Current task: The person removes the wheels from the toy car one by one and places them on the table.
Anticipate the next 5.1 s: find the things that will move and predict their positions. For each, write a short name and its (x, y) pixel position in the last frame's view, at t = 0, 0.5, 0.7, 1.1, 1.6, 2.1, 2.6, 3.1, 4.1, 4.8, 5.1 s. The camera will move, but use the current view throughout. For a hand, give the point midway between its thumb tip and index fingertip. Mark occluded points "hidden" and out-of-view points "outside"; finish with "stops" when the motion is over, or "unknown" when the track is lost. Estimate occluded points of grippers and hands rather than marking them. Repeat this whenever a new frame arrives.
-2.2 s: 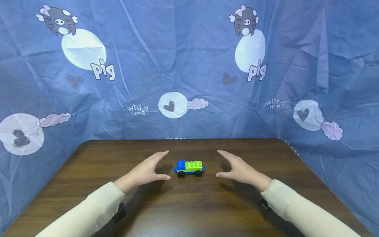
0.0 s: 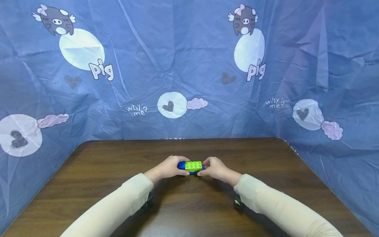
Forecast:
blue and green toy car: (191, 167) (193, 168) (193, 167) (192, 164) (192, 160) (191, 151) (189, 148) (189, 150) stops
black toy wheel: hidden hidden hidden hidden (182, 171) (183, 164) (182, 161) (183, 163) stops
left hand: (188, 165) (190, 166) (190, 166) (189, 163) (190, 160) (190, 151) stops
right hand: (198, 167) (198, 168) (198, 168) (196, 163) (197, 158) (197, 146) (200, 145) (196, 152) stops

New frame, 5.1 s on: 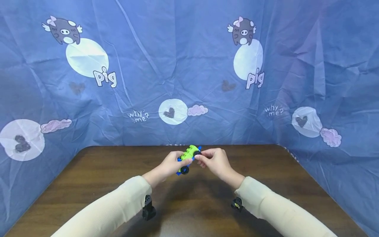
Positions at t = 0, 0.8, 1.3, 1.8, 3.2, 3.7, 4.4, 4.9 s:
blue and green toy car: (189, 157) (189, 157) (188, 160) (186, 160) (187, 160) (188, 163) (188, 164) (190, 166)
black toy wheel: (197, 155) (199, 156) (201, 155) (206, 153) (211, 159) (212, 164) stops
black toy wheel: (184, 170) (185, 171) (184, 173) (181, 174) (182, 173) (183, 175) (184, 176) (184, 178)
left hand: (188, 156) (189, 157) (188, 159) (184, 159) (184, 159) (184, 160) (185, 161) (188, 164)
right hand: (194, 155) (198, 154) (201, 153) (205, 150) (209, 156) (213, 160) stops

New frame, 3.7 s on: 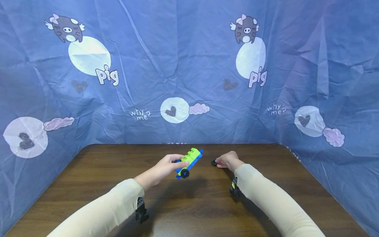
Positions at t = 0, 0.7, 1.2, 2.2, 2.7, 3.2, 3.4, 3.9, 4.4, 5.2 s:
right hand: (215, 159) (216, 158) (214, 158) (211, 159) (206, 160) (198, 167) (195, 169) (188, 174) stops

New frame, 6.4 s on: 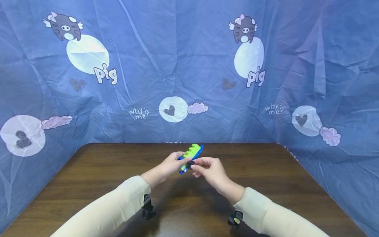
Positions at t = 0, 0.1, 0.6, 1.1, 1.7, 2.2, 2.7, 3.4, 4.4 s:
blue and green toy car: (191, 156) (191, 157) (190, 159) (189, 162) (194, 164) (194, 165) (193, 165) (195, 164) (196, 160)
black toy wheel: (191, 165) (192, 163) (201, 158) (212, 155) (220, 153) (220, 155) (221, 160) stops
right hand: (190, 163) (191, 161) (200, 157) (211, 153) (218, 150) (219, 153) (219, 158) (220, 159) (220, 155)

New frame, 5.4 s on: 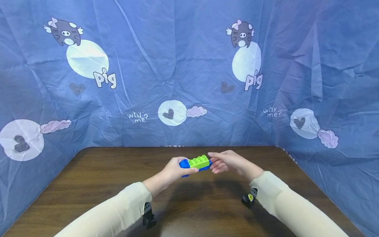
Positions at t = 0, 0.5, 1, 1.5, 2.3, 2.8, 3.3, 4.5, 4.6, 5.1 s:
blue and green toy car: (196, 164) (196, 165) (194, 163) (194, 162) (192, 160) (190, 160) (188, 163) (184, 168) stops
black toy wheel: hidden hidden hidden hidden hidden hidden (192, 153) (191, 159) (191, 160) (195, 161)
left hand: (193, 165) (194, 166) (191, 160) (188, 156) (184, 156) (184, 157) (183, 158) (185, 163) (185, 163) (188, 165)
right hand: (207, 157) (203, 161) (202, 160) (202, 160) (198, 162) (195, 162) (193, 163) (187, 167) (187, 167) (191, 165)

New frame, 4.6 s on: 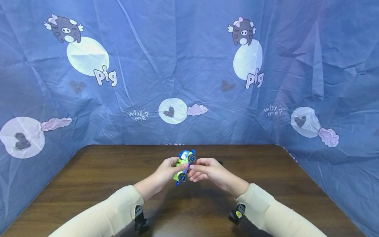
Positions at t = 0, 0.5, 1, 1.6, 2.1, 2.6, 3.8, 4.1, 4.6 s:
blue and green toy car: (184, 166) (187, 167) (188, 167) (189, 167) (188, 166) (188, 166) (190, 168) stops
black toy wheel: (191, 159) (195, 160) (198, 160) (198, 160) (197, 160) (197, 157) (218, 150) (223, 151) (229, 155)
right hand: (188, 166) (191, 163) (193, 162) (194, 162) (193, 162) (196, 156) (218, 148) (221, 149) (226, 153)

